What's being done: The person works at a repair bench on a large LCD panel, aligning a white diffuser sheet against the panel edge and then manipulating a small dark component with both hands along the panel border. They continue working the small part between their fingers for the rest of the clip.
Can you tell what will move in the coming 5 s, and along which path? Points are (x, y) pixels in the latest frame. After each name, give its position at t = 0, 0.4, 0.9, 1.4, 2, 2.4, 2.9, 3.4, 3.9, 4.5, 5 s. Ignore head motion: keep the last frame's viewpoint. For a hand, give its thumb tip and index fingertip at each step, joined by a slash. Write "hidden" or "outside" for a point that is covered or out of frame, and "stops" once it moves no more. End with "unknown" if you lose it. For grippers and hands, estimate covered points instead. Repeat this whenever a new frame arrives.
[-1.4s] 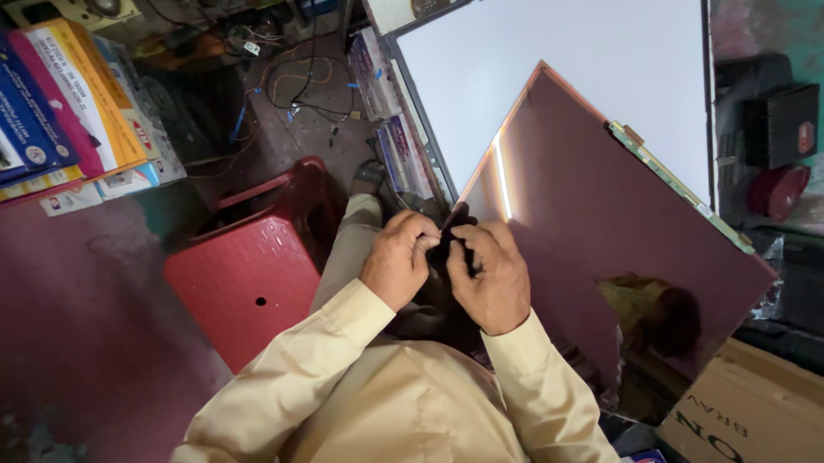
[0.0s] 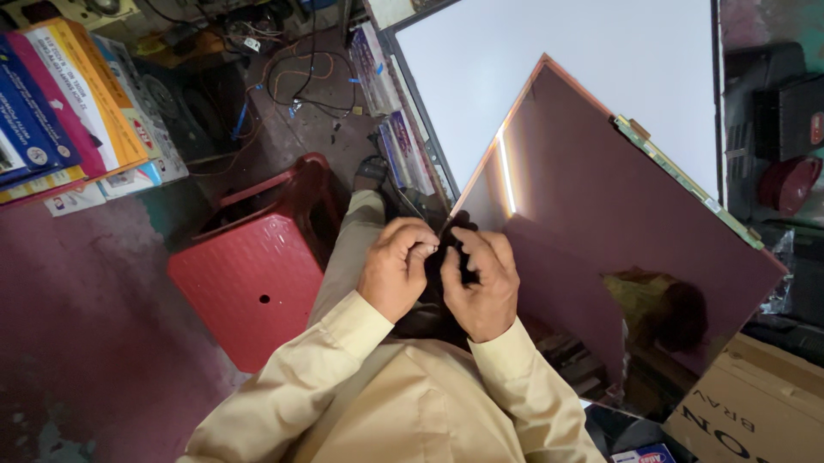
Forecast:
left hand: (423, 243)/(429, 238) (423, 247)/(429, 244) (424, 247)/(437, 232) (407, 236)/(416, 223) (416, 234)/(422, 223) (433, 242)/(447, 231) (435, 241)/(446, 231) (434, 243)/(446, 234) (438, 238)/(450, 227) (437, 240)/(449, 231) (433, 244)/(445, 233)
right hand: (450, 251)/(457, 230) (437, 254)/(440, 238) (434, 267)/(438, 256) (436, 262)/(441, 256) (441, 253)/(436, 258) (454, 244)/(458, 233) (444, 243)/(444, 234) (451, 243)/(455, 233) (442, 239)/(441, 226) (453, 242)/(453, 227) (439, 244)/(445, 242)

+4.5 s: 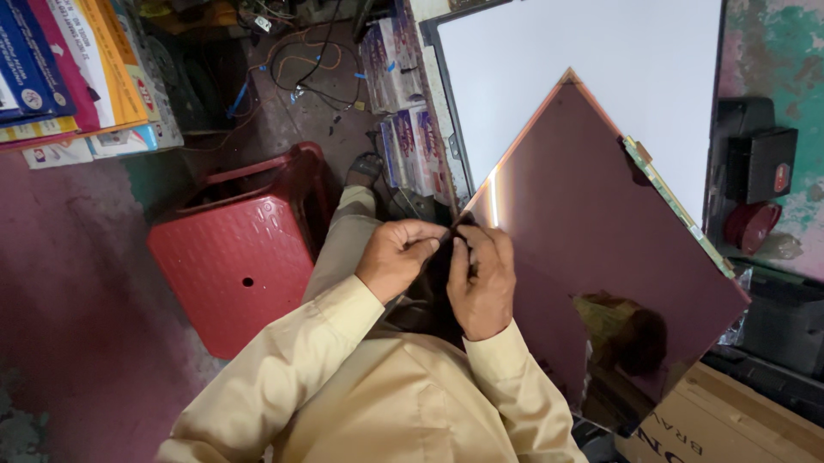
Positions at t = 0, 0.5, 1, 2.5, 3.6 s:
small thin dark strip: (445, 237) hidden hidden (436, 243) (427, 253)
left hand: (440, 238)/(453, 231) (434, 242)/(447, 233) (443, 234)/(459, 214) (433, 241)/(435, 236) (421, 250)/(425, 250)
right hand: (459, 240)/(462, 226) (445, 241)/(452, 240) (444, 235)/(457, 232) (437, 252)/(442, 237) (434, 260)/(438, 238)

